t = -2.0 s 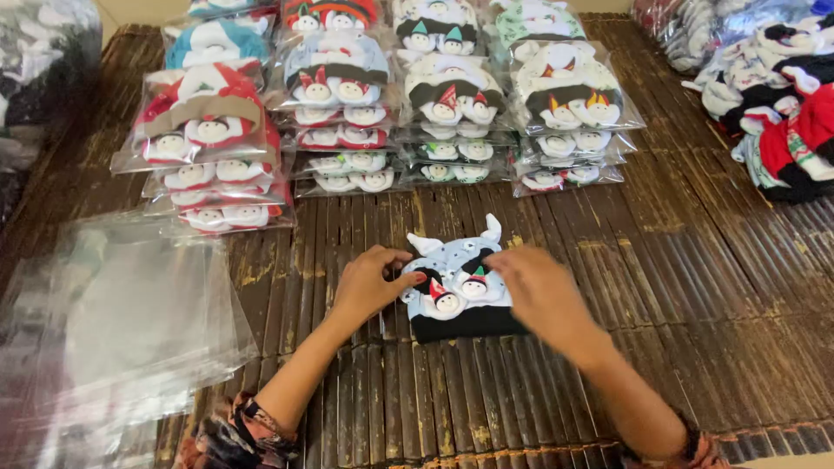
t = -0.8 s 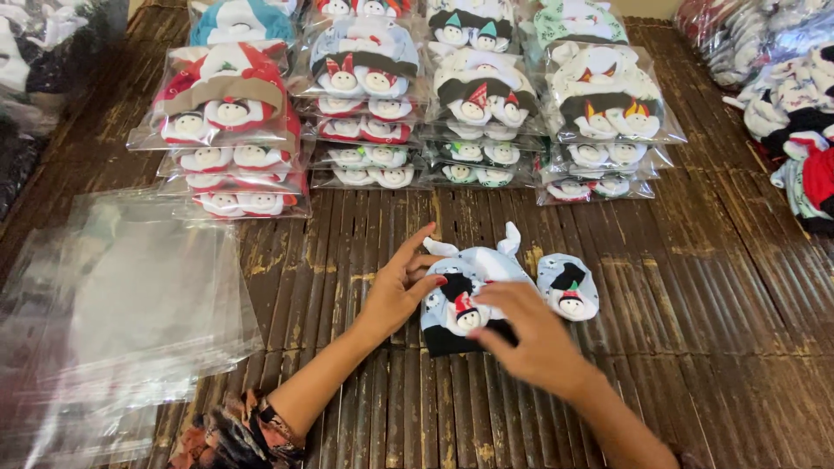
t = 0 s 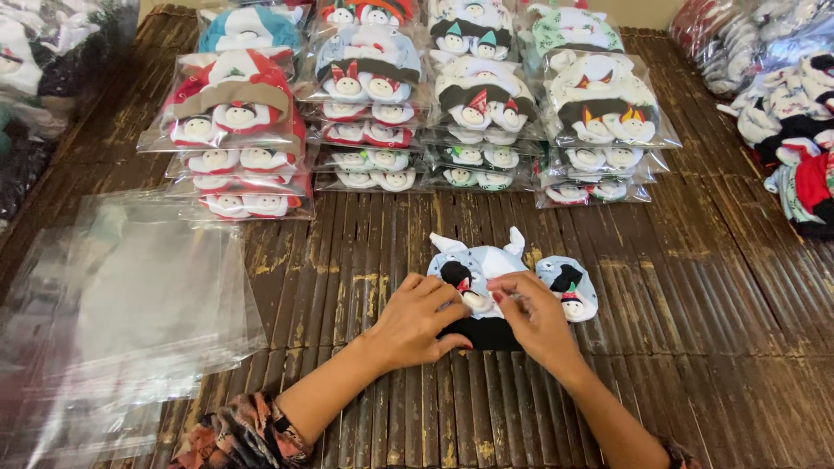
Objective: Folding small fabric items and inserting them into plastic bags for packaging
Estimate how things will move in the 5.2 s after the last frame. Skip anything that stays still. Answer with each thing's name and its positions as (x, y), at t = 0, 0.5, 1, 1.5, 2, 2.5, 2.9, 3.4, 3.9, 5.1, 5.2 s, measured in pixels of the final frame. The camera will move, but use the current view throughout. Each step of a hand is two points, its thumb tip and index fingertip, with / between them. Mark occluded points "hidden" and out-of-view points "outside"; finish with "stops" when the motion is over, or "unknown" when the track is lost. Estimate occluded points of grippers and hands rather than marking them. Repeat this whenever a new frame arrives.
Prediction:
light blue baby hat with black brim: (486, 287) (490, 299) (490, 290) (495, 281) (483, 278) (482, 276) (476, 274) stops
blue bootie with red-capped doll face: (460, 284) (492, 262) (538, 257) (459, 323) (466, 326) (470, 329) (467, 328) (466, 325) (463, 326) (474, 335) (475, 336)
blue bootie with green-capped doll face: (568, 288) (568, 288) (568, 288) (568, 288) (568, 288) (568, 288) (568, 288) (568, 288) (568, 288) (556, 301) (568, 296)
left hand: (470, 341)/(461, 315) (471, 331)/(462, 313) (460, 311)/(452, 307) (449, 289)/(451, 282) (454, 300)/(458, 294) (451, 318)/(459, 295) (451, 322)/(461, 297) (445, 307)/(452, 298) (436, 315)/(447, 314) (487, 307)/(494, 298) (498, 296)/(495, 292)
right hand: (496, 295)/(485, 290) (514, 278)/(511, 270) (567, 258)/(566, 253) (462, 357)/(461, 338) (466, 347)/(462, 311) (489, 330)/(487, 316) (479, 318)/(481, 308) (476, 311)/(476, 306) (477, 320)/(474, 311) (569, 309)/(552, 289) (591, 303)/(565, 287)

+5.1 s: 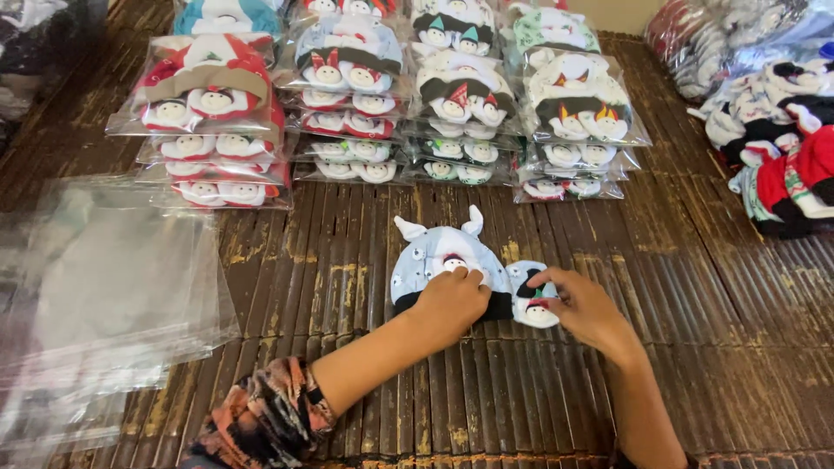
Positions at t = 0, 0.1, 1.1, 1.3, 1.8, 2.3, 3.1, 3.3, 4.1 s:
blue bootie with green-capped doll face: (532, 294) (543, 289) (492, 317) (493, 317) (488, 318) (493, 317) (488, 320) (487, 324) (483, 316)
left hand: (466, 302)/(473, 293) (477, 291)/(474, 288) (485, 294)/(497, 286) (485, 299)/(495, 280) (481, 293)/(487, 287) (472, 309)/(485, 285) (472, 313)/(489, 292) (471, 316)/(487, 295) (433, 299)/(437, 286)
right hand: (545, 303)/(529, 284) (566, 296)/(540, 281) (514, 327)/(508, 302) (515, 326)/(506, 300) (493, 308)/(491, 301) (501, 313)/(508, 302) (498, 310)/(504, 309) (496, 317)/(504, 315) (491, 299)/(484, 296)

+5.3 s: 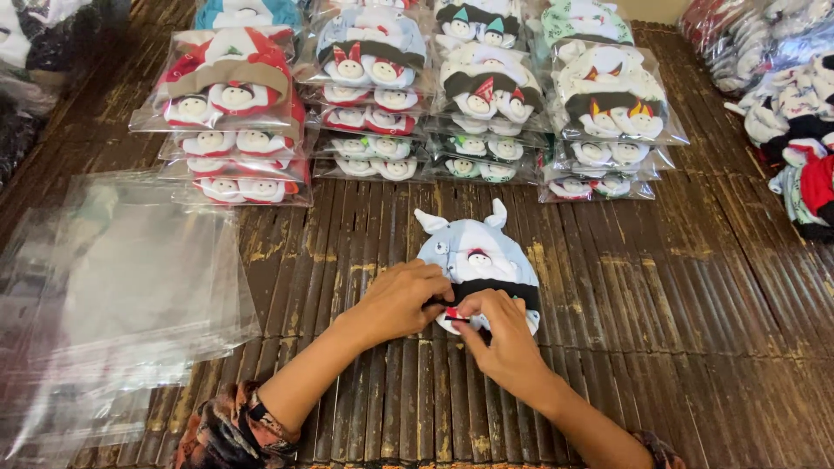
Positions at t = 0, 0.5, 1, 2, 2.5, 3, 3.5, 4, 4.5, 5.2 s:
light blue baby hat with black brim: (478, 264) (476, 265) (475, 264) (476, 264) (480, 264) (480, 266) (479, 262) (479, 262) (479, 264) (562, 331)
blue bootie with red-capped doll face: (453, 319) (453, 319) (458, 313) (458, 313) (458, 313) (458, 313) (458, 313) (458, 313) (458, 313) (570, 407)
blue bootie with green-capped doll face: (528, 320) (528, 320) (528, 320) (528, 320) (528, 320) (528, 320) (528, 320) (528, 320) (528, 320) (633, 401)
clear plastic bag: (154, 271) (154, 271) (154, 271) (154, 271) (160, 257) (162, 266) (351, 305) (418, 277) (398, 242) (405, 253)
left hand: (436, 309)/(440, 301) (441, 306)/(437, 297) (434, 314)/(434, 309) (445, 289)/(446, 264) (229, 302)/(206, 284) (197, 266)/(196, 277) (438, 279)/(430, 287) (503, 352)/(484, 281) (431, 275)/(432, 269) (452, 293)/(462, 290)
right hand: (457, 326)/(462, 317) (463, 323)/(477, 313) (481, 291)/(481, 289) (523, 286)/(520, 275) (530, 281)/(527, 272) (529, 282)/(524, 276) (478, 337)/(457, 300) (516, 271)/(515, 272) (511, 273)/(534, 267) (610, 349)/(613, 320)

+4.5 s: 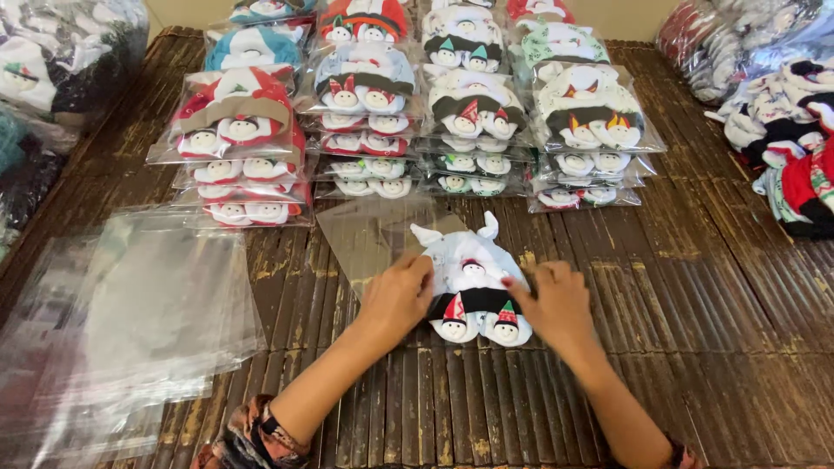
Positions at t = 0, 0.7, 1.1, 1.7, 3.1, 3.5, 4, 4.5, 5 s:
light blue baby hat with black brim: (472, 274) (550, 333) (481, 353) (488, 347) (477, 341) (475, 322) (467, 312) (462, 304) (456, 299)
blue bootie with red-capped doll face: (455, 323) (562, 409) (513, 406) (503, 408) (492, 404) (490, 380) (474, 377) (461, 362) (452, 358)
blue bootie with green-capped doll face: (506, 326) (627, 398) (552, 380) (560, 361) (531, 372) (523, 351) (516, 348) (504, 350) (490, 348)
clear plastic bag: (388, 254) (399, 265) (413, 264) (403, 266) (418, 271) (426, 274) (436, 278) (447, 278) (446, 279)
left hand: (426, 286)/(427, 280) (447, 303)/(457, 300) (459, 304)/(457, 312) (450, 297)/(466, 281) (482, 332)/(496, 292) (482, 342)/(499, 304) (484, 370)/(483, 298) (441, 370)/(450, 316) (432, 358)/(443, 333)
right hand: (505, 281)/(529, 275) (600, 350)/(601, 322) (518, 342)/(516, 325) (461, 342)/(460, 302) (520, 345)/(523, 326) (526, 325)/(524, 312) (528, 328)/(547, 301) (528, 356)/(511, 302) (504, 357)/(491, 308)

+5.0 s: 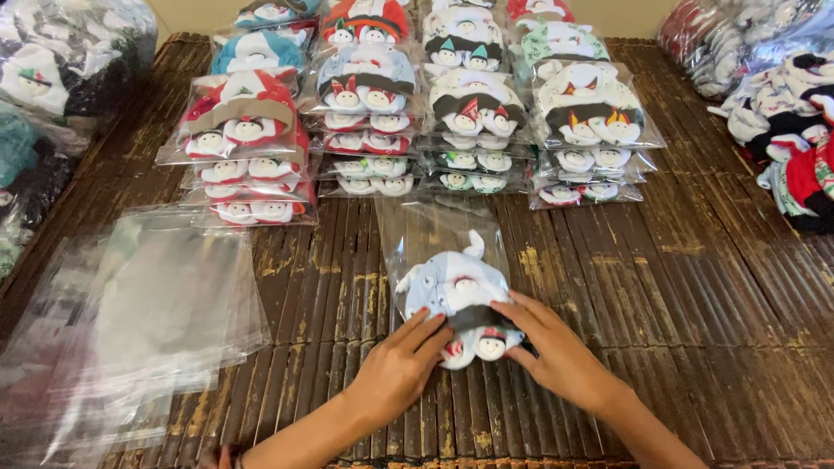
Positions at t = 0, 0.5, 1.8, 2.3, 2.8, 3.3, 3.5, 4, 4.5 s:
light blue baby hat with black brim: (459, 294) (462, 306) (459, 289) (454, 284) (451, 280) (462, 299) (458, 282) (444, 249) (443, 253)
blue bootie with red-capped doll face: (455, 352) (450, 365) hidden hidden hidden hidden hidden (423, 284) (430, 290)
blue bootie with green-capped doll face: (493, 343) (497, 365) hidden hidden hidden hidden hidden (485, 284) (474, 291)
left hand: (435, 352)/(446, 327) (425, 364)/(427, 337) (465, 338)/(478, 298) (440, 333)/(452, 288) (423, 342)/(459, 289) (461, 358)/(473, 311) (466, 357)/(481, 312) (466, 354)/(478, 318) (472, 388)/(471, 339)
right hand: (506, 352)/(493, 304) (509, 355)/(498, 319) (459, 366)/(470, 337) (450, 348)/(458, 305) (452, 346)/(456, 294) (461, 375)/(458, 326) (452, 361)/(459, 347) (429, 282)/(423, 250) (481, 389)/(481, 338)

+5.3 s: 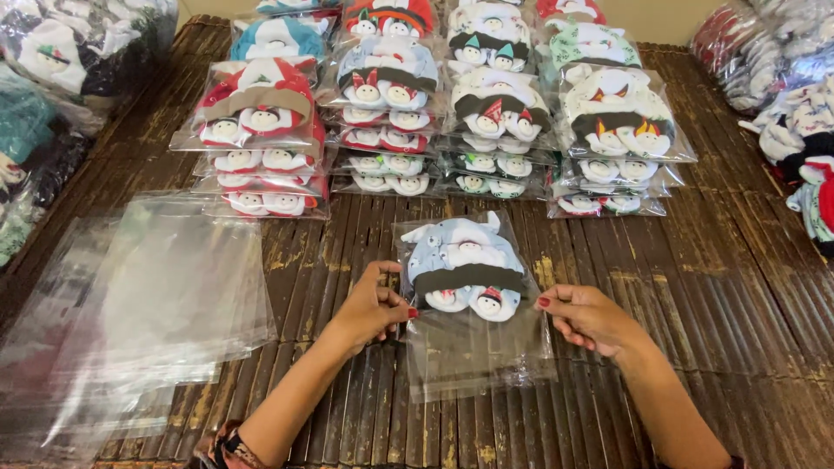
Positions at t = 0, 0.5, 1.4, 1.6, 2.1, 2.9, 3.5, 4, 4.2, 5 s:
light blue baby hat with black brim: (465, 261) (465, 262) (471, 268) (471, 264) (477, 268) (638, 267) (653, 248) (684, 267) stops
blue bootie with red-capped doll face: (446, 298) (446, 302) (447, 304) (447, 300) (456, 306) (618, 304) (634, 280) (672, 305) stops
blue bootie with green-capped doll face: (493, 302) (493, 307) (495, 309) (495, 305) (502, 306) (665, 312) (680, 286) (727, 312) stops
clear plastic bag: (472, 302) (472, 307) (476, 276) (476, 273) (483, 277) (643, 273) (657, 256) (699, 276) stops
stack of baby hats with red top one: (814, 206) (814, 206) (814, 206) (814, 206) (814, 206) (814, 206) (814, 206) (814, 206) outside outside
left hand: (410, 312)/(397, 275) (413, 326)/(412, 324) (397, 325)/(402, 320) (400, 293)/(404, 303) (413, 290)/(404, 277) (558, 278)/(577, 263) (567, 268)/(581, 255) (549, 289)/(551, 260) (540, 308)/(543, 275) (558, 266)/(559, 234)
right hand: (544, 301)/(544, 308) (538, 314)/(537, 323) (539, 331)/(532, 325) (542, 290)/(536, 296) (539, 295)/(543, 282) (682, 312)/(682, 286) (687, 288)/(684, 268) (817, 281)/(784, 249) outside/(832, 231) (787, 282)/(790, 269)

